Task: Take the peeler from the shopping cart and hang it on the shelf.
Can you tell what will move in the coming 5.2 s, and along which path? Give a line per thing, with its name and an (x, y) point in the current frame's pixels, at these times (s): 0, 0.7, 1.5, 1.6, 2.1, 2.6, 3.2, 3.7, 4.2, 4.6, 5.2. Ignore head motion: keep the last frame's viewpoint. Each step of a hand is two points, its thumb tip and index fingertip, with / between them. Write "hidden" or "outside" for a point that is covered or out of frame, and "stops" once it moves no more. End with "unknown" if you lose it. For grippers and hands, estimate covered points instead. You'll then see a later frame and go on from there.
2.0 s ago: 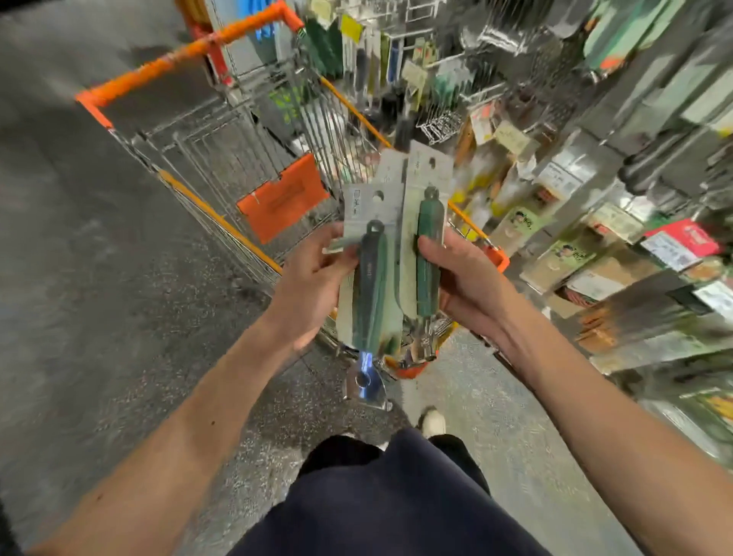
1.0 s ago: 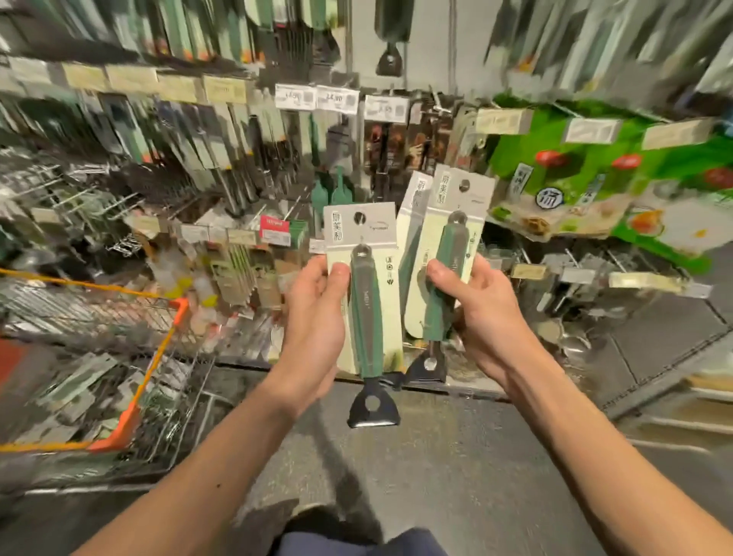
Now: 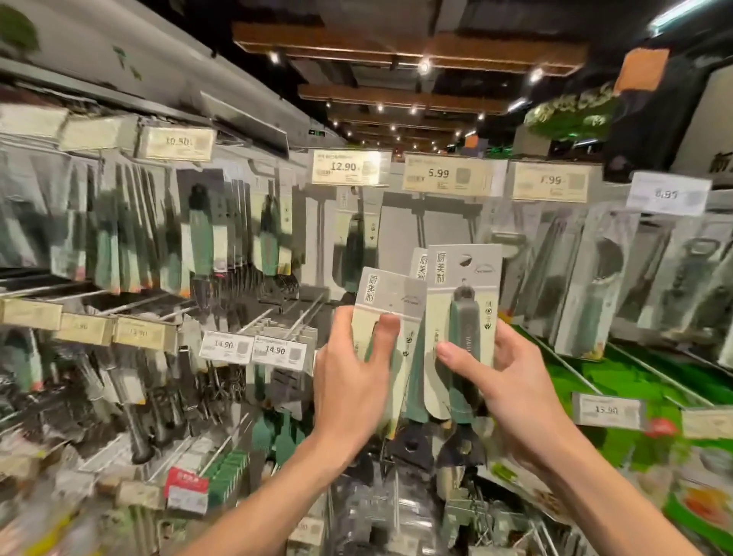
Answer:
green-handled peeler on card: (380, 367) (391, 312) (363, 255) (365, 253) (355, 255) (365, 249) (365, 249) hidden hidden hidden hidden
green-handled peeler on card: (418, 361) (436, 312) (395, 297) (396, 296) (392, 291) (390, 317) (349, 372) (278, 299) (245, 230) (236, 224) (239, 228)
green-handled peeler on card: (464, 353) (476, 305) (435, 291) (436, 289) (431, 285) (432, 308) (435, 368) (395, 303) (372, 264) (357, 264) (353, 258)
12.90 hinged price tag: (349, 167) (349, 167) (347, 138) (350, 134) (349, 133) (350, 168) (350, 168) (350, 168) (352, 135) stops
left hand: (396, 312)/(391, 317) (395, 257)/(356, 226) (359, 200)/(331, 139) (366, 199)/(335, 131) (365, 215)/(332, 136) (366, 242)/(357, 199) (342, 297)/(360, 306) (323, 217)/(326, 211) (318, 178)/(326, 117) (305, 177)/(324, 112) (308, 184)/(320, 113)
right hand: (441, 351)/(442, 320) (457, 300)/(457, 276) (414, 285)/(417, 265) (415, 284)/(419, 263) (414, 280)/(415, 255) (418, 302)/(410, 276) (416, 354)/(415, 326) (384, 266)/(384, 270) (360, 234)/(357, 232) (349, 233)/(343, 234) (366, 237)/(366, 244)

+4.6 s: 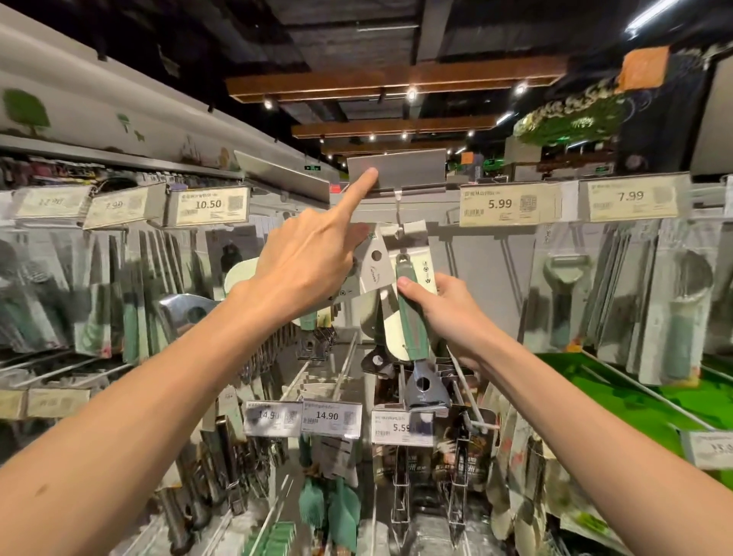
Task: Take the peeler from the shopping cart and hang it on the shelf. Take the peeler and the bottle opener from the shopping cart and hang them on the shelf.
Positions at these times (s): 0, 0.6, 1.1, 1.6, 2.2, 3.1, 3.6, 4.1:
green-handled peeler on card: (281, 287) (283, 290) (355, 327) (400, 318) (395, 305) stops
left hand: (349, 225)/(366, 156) (352, 232)/(363, 157) (377, 232)/(370, 164) (381, 241)/(355, 171) (374, 263)/(361, 176) unknown
right hand: (398, 278)/(392, 280) (412, 279)/(412, 285) (387, 307)/(416, 270) (401, 289)/(426, 242) (410, 295)/(423, 259) outside unknown

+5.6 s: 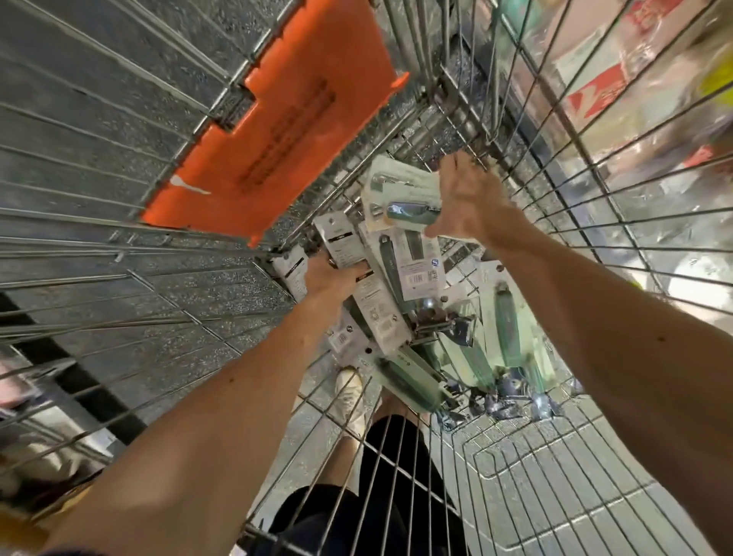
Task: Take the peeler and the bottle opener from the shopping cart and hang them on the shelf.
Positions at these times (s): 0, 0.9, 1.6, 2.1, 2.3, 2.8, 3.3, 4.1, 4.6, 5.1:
pale green peeler in blister pack: (366, 287) (343, 436) hidden hidden hidden hidden hidden hidden hidden hidden
green corkscrew bottle opener in pack: (410, 206) outside hidden hidden hidden hidden hidden hidden hidden hidden
green corkscrew bottle opener in pack: (407, 186) (465, 488) hidden hidden hidden hidden hidden hidden hidden hidden
left hand: (367, 267)/(352, 257) (430, 537)/(412, 402) unknown
right hand: (427, 234)/(446, 172) outside/(469, 497) unknown

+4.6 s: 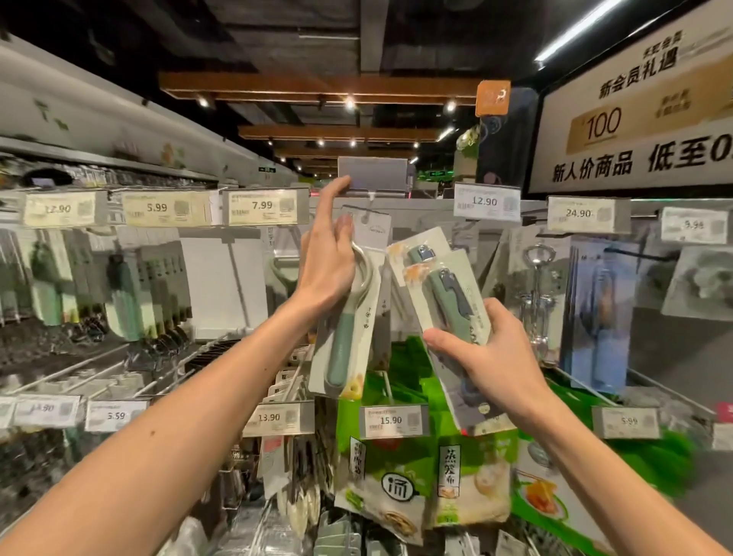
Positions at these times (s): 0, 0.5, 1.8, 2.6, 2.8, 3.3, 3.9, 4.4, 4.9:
pale green peeler in blister pack: (349, 304) (376, 300) stops
green corkscrew bottle opener in pack: (463, 330) (464, 326) (525, 413) (577, 373) (569, 326) (555, 321) (553, 347) (479, 294) (415, 238)
green corkscrew bottle opener in pack: (421, 273) (427, 268) (459, 374) (524, 423) (527, 387) (548, 399) (578, 398) (555, 326) (496, 288)
6.99 hinged price tag: (373, 174) (371, 175) (369, 210) stops
12.90 hinged price tag: (487, 203) (487, 203) (487, 203) (487, 203) (487, 203) (487, 203) (487, 203) (487, 203) (494, 173)
left hand: (348, 217)/(348, 175) (353, 233)/(335, 178) (492, 330)/(471, 315) (537, 375)/(543, 356) (530, 339)/(543, 319) (536, 354)/(532, 339) (581, 328)/(550, 293) (507, 254)/(483, 245) (478, 245)/(498, 141)
right hand: (426, 332)/(452, 311) (431, 329)/(455, 305) (491, 414)/(494, 379) (565, 403)/(539, 364) (696, 332)/(585, 326) (579, 317)/(578, 312) (574, 297)/(559, 303) (558, 280)/(550, 258) (494, 244)/(493, 225)

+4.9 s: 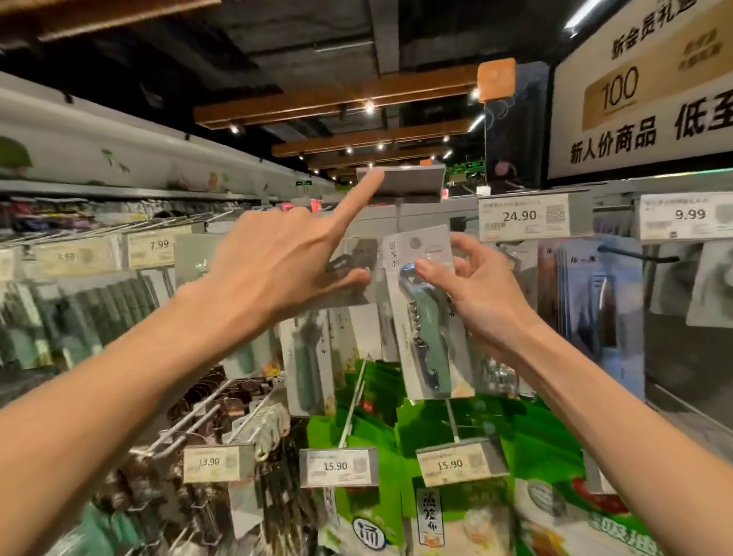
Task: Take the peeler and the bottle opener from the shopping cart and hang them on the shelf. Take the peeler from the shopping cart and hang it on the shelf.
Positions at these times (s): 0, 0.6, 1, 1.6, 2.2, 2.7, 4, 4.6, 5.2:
green corkscrew bottle opener in pack: (286, 273) (264, 253) (283, 276) (397, 325) (403, 306) (402, 303) hidden hidden hidden
green corkscrew bottle opener in pack: (426, 315) (407, 299) (396, 306) hidden hidden hidden hidden hidden hidden
12.90 hinged price tag: (401, 180) (402, 176) (402, 176) (403, 174) (403, 227) stops
left hand: (381, 271)/(377, 145) (354, 279)/(381, 148) (380, 279)/(381, 158) (403, 249)/(367, 162) (411, 333)/(383, 269) (367, 342)/(379, 309) outside outside outside
right hand: (417, 264)/(418, 240) (396, 263)/(413, 244) (407, 311)/(406, 326) (407, 261)/(404, 247) (406, 310)/(418, 271) (413, 329)/(424, 284) outside outside outside

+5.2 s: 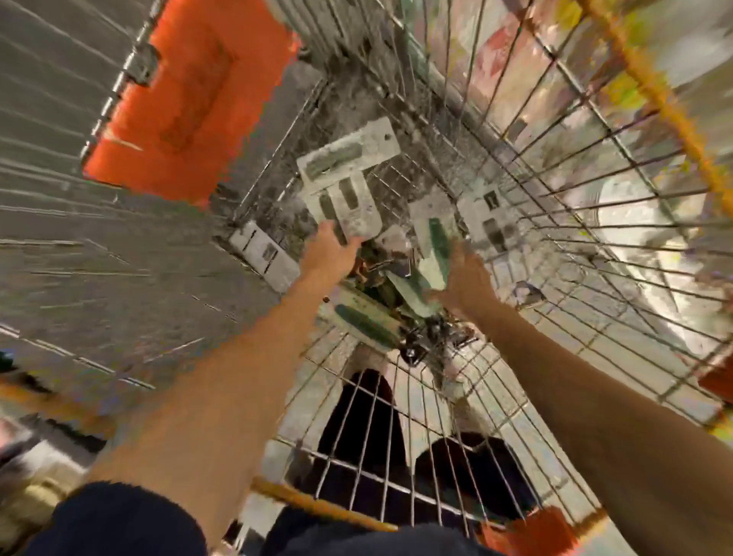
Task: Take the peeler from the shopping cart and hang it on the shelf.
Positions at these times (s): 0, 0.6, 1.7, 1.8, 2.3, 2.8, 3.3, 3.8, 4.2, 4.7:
green-handled peeler on card: (323, 209) (321, 210) (416, 401) (438, 500) outside hidden hidden hidden hidden hidden
carded peeler with barcode backing: (355, 212) (354, 214) (502, 355) (542, 442) outside hidden hidden hidden hidden hidden
green-handled peeler on card: (439, 246) (437, 245) (568, 329) (611, 382) hidden hidden hidden hidden hidden hidden
left hand: (359, 234)/(333, 225) (367, 202)/(327, 221) (507, 387)/(510, 329) (536, 472)/(550, 409) unknown
right hand: (421, 296)/(452, 241) (427, 259)/(459, 223) (554, 335)/(544, 306) (656, 385)/(581, 329) unknown

